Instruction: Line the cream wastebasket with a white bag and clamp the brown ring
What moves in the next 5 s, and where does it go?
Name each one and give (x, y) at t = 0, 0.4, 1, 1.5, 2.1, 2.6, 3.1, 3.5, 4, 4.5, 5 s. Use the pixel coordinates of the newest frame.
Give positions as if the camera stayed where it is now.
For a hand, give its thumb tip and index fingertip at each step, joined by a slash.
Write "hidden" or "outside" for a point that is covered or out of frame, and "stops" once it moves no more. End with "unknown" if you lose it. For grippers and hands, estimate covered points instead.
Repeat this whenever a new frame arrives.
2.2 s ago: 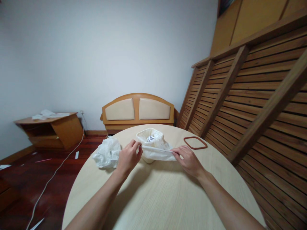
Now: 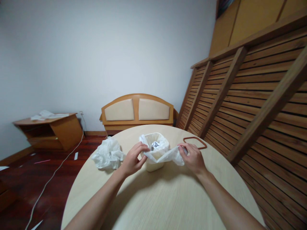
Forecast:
white plastic bag with trash: (158, 150) (161, 154) (162, 156) (161, 155) (161, 162) (163, 171) (164, 174) (162, 171) (162, 170) (165, 171) (161, 165)
cream wastebasket: (154, 163) (155, 168) (155, 170) (155, 175) (154, 177) hidden hidden hidden hidden hidden (156, 180)
left hand: (146, 155)/(150, 152) (147, 156)/(150, 157) (143, 151)/(152, 149) (151, 162)/(161, 160) (149, 163)/(159, 160) (155, 166)/(164, 164) (162, 171)/(168, 171) (158, 165)/(164, 163) (158, 164)/(162, 164) (159, 170)/(164, 164) (150, 155)/(154, 155)
right hand: (180, 147)/(178, 147) (182, 146)/(180, 147) (182, 146)/(179, 149) (175, 153)/(170, 149) (166, 161)/(166, 160) (170, 159)/(167, 159) (168, 162)/(161, 159) (169, 159)/(167, 161) (171, 163)/(167, 159) (171, 159)/(167, 160) (171, 157)/(168, 155)

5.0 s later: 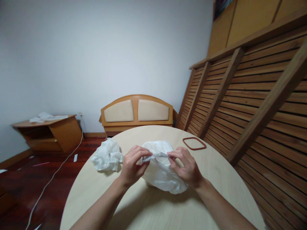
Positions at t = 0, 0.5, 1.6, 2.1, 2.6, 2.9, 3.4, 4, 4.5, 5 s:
white plastic bag with trash: (160, 166) (158, 166) (152, 162) (153, 161) (155, 158) (159, 152) (162, 149) (163, 149) (166, 149) (165, 150)
left hand: (149, 157)/(153, 156) (140, 147)/(142, 147) (132, 139)/(130, 139) (127, 138)/(126, 138) (126, 137)/(125, 137) (128, 138)/(125, 137) (133, 139)/(124, 142) (128, 138)/(124, 133) (133, 140)/(132, 140) (135, 140)/(132, 139)
right hand: (170, 158)/(167, 156) (174, 156)/(172, 152) (168, 164)/(166, 165) (179, 175)/(179, 172) (179, 162)/(186, 165) (189, 141)/(194, 147) (197, 137)/(194, 134) (202, 136)/(203, 137) (206, 136)/(208, 137) (204, 137)/(206, 136)

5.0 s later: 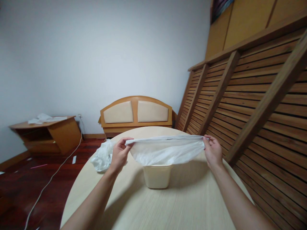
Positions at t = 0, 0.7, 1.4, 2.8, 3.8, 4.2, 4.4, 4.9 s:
white plastic bag with trash: (165, 151) (162, 147) (162, 143) (158, 147) (165, 146) (168, 149) (169, 151) (164, 148)
left hand: (135, 141)/(132, 140) (141, 130)/(139, 125) (130, 127)/(127, 127) (138, 128)/(132, 126) (170, 155)/(169, 151) (169, 154)/(169, 152) (167, 149)/(166, 145) (161, 145)/(156, 138)
right hand: (202, 137)/(204, 137) (179, 120)/(181, 119) (199, 121)/(199, 120) (172, 132)/(171, 132) (165, 135)/(163, 133) (168, 141)/(164, 137) (164, 140)/(164, 140) (164, 131)/(164, 132)

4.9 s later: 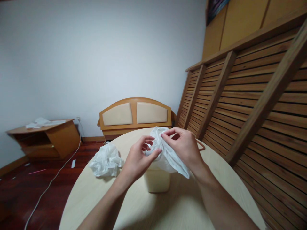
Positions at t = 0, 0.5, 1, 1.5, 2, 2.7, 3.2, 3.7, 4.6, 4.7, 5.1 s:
white plastic bag with trash: (163, 152) (156, 146) (155, 147) (158, 151) (153, 148) (159, 150) (172, 144) (176, 140) (171, 147) (171, 152) (161, 151)
cream wastebasket: (157, 180) (157, 180) (157, 180) (157, 180) (157, 180) (157, 180) (159, 178) (159, 171) (147, 149) stops
left hand: (160, 149)/(155, 141) (161, 148)/(149, 134) (146, 143)/(149, 137) (147, 145)/(147, 146) (150, 138)/(144, 140) (148, 141)/(159, 135) (163, 174)/(152, 135) (160, 171)/(150, 141) (150, 160)/(147, 135) (151, 161)/(149, 136) (152, 162)/(150, 137)
right hand: (162, 134)/(163, 135) (160, 137)/(155, 124) (162, 137)/(165, 120) (169, 139)/(164, 136) (148, 160)/(146, 134) (159, 143)/(156, 132) (179, 124)/(181, 113) (190, 121)/(195, 111) (192, 139)/(186, 130) unknown

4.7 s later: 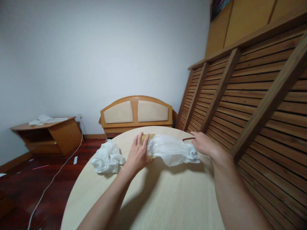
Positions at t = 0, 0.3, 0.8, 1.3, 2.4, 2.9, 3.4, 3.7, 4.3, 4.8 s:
white plastic bag with trash: (172, 150) (162, 149) (161, 150) (169, 149) (175, 138) (169, 161) (159, 171) (157, 176) (152, 191) (150, 181)
cream wastebasket: (148, 147) (149, 147) (151, 147) (155, 148) (147, 149) (146, 147) (144, 144) stops
left hand: (152, 158)/(150, 134) (153, 159)/(151, 135) (153, 161)/(153, 136) (155, 159)/(153, 135) (150, 146)/(136, 130) (149, 143)/(138, 130) (166, 169)/(160, 147) (156, 168)/(158, 164) (163, 172)/(162, 151) (155, 161)/(154, 163)

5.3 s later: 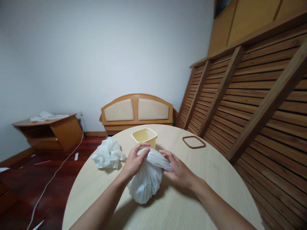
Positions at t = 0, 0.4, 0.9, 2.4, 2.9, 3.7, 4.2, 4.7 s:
white plastic bag with trash: (146, 177) (144, 181) (144, 178) (148, 187) (148, 188) (149, 183) (151, 185) (152, 184)
left hand: (150, 148)/(150, 148) (156, 161)/(155, 153) (150, 153)/(154, 148) (158, 174)/(162, 155) (162, 177)/(160, 154) (155, 165)/(158, 153) (155, 164)/(165, 157) (158, 161)/(158, 155)
right hand: (166, 171)/(160, 154) (171, 162)/(168, 159) (169, 161)/(167, 156) (166, 164)/(160, 161) (162, 165)/(160, 162) (167, 160)/(167, 160) (165, 157)/(165, 148) (160, 161)/(165, 145)

